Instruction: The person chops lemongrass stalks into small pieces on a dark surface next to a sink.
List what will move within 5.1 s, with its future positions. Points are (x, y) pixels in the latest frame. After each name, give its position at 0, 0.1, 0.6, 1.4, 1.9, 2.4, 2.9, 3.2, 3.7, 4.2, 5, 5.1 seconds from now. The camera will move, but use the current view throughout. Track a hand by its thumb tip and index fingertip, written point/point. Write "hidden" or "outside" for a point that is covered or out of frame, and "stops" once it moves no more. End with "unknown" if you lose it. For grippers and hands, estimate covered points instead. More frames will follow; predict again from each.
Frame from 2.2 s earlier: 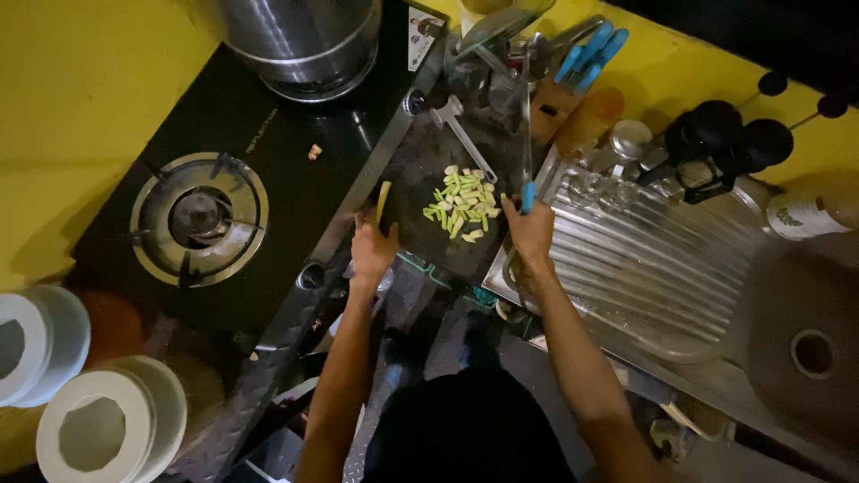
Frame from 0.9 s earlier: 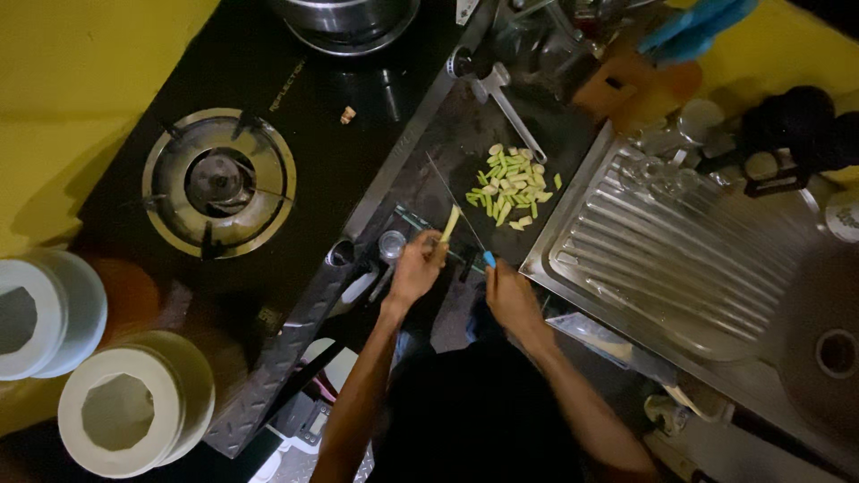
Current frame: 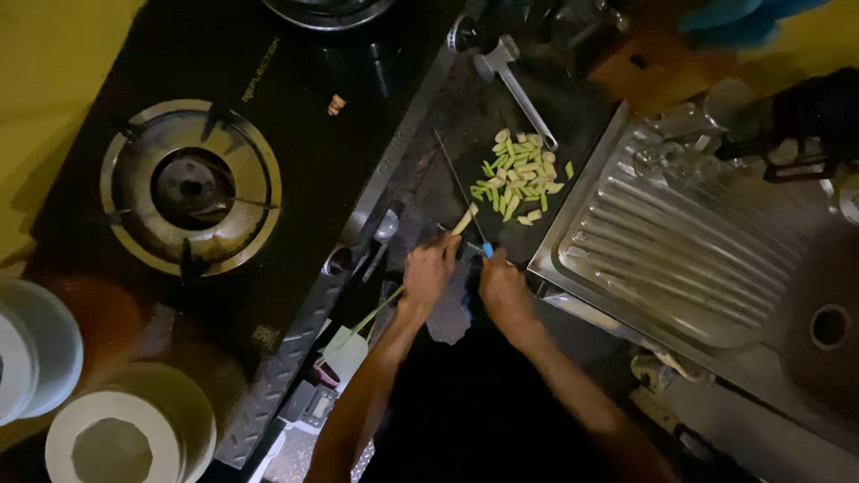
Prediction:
knife with blue handle: (467, 204) (475, 227) (478, 206) (482, 230) (479, 206) (469, 210) (476, 213) (475, 204) (473, 208) (477, 227) (469, 216) (465, 204)
left hand: (455, 238)/(450, 238) (452, 237)/(446, 239) (453, 244)/(451, 238) (461, 235)/(457, 232) (460, 243)/(461, 245) (460, 236)/(461, 235) (457, 240)/(462, 240) (467, 235)/(469, 254) (469, 235)/(463, 248) (458, 238)/(464, 243) stops
right hand: (488, 261)/(497, 266) (490, 291)/(495, 297) (493, 263)/(499, 269) (494, 289)/(506, 277) (495, 262)/(495, 269) (488, 262)/(497, 269) (490, 267)/(496, 272) (490, 261)/(497, 267) (483, 263)/(491, 268) (491, 288)/(495, 290) (484, 274)/(494, 276) (478, 264)/(488, 270)

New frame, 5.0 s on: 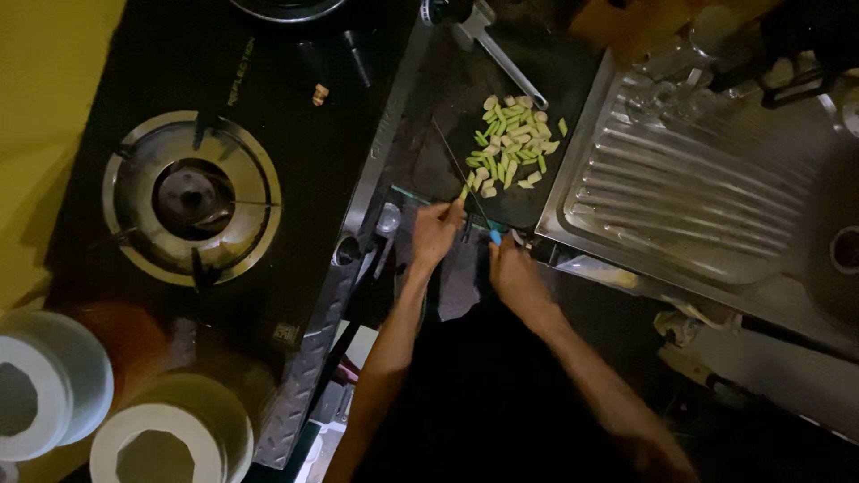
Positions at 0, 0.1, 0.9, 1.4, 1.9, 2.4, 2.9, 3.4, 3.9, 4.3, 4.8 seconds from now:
knife with blue handle: (470, 190) (465, 179) (469, 176) (466, 179) (467, 183) (470, 181) (462, 175) (467, 167) (461, 180) (466, 192) (462, 181)
lemongrass stalk: (452, 212) (454, 208) (453, 217) (451, 216) (450, 210) (439, 221) (448, 214) (435, 229) (442, 221) (441, 219) (441, 232)
right hand: (492, 246)/(502, 247) (485, 237)/(496, 242) (484, 230)/(492, 239) (488, 228)/(491, 236) (485, 237)/(489, 239) (488, 230)/(491, 238) (480, 229)/(489, 238) (486, 219)/(492, 231) (482, 232)/(487, 234) (484, 250)/(501, 234) (481, 237)/(488, 245)

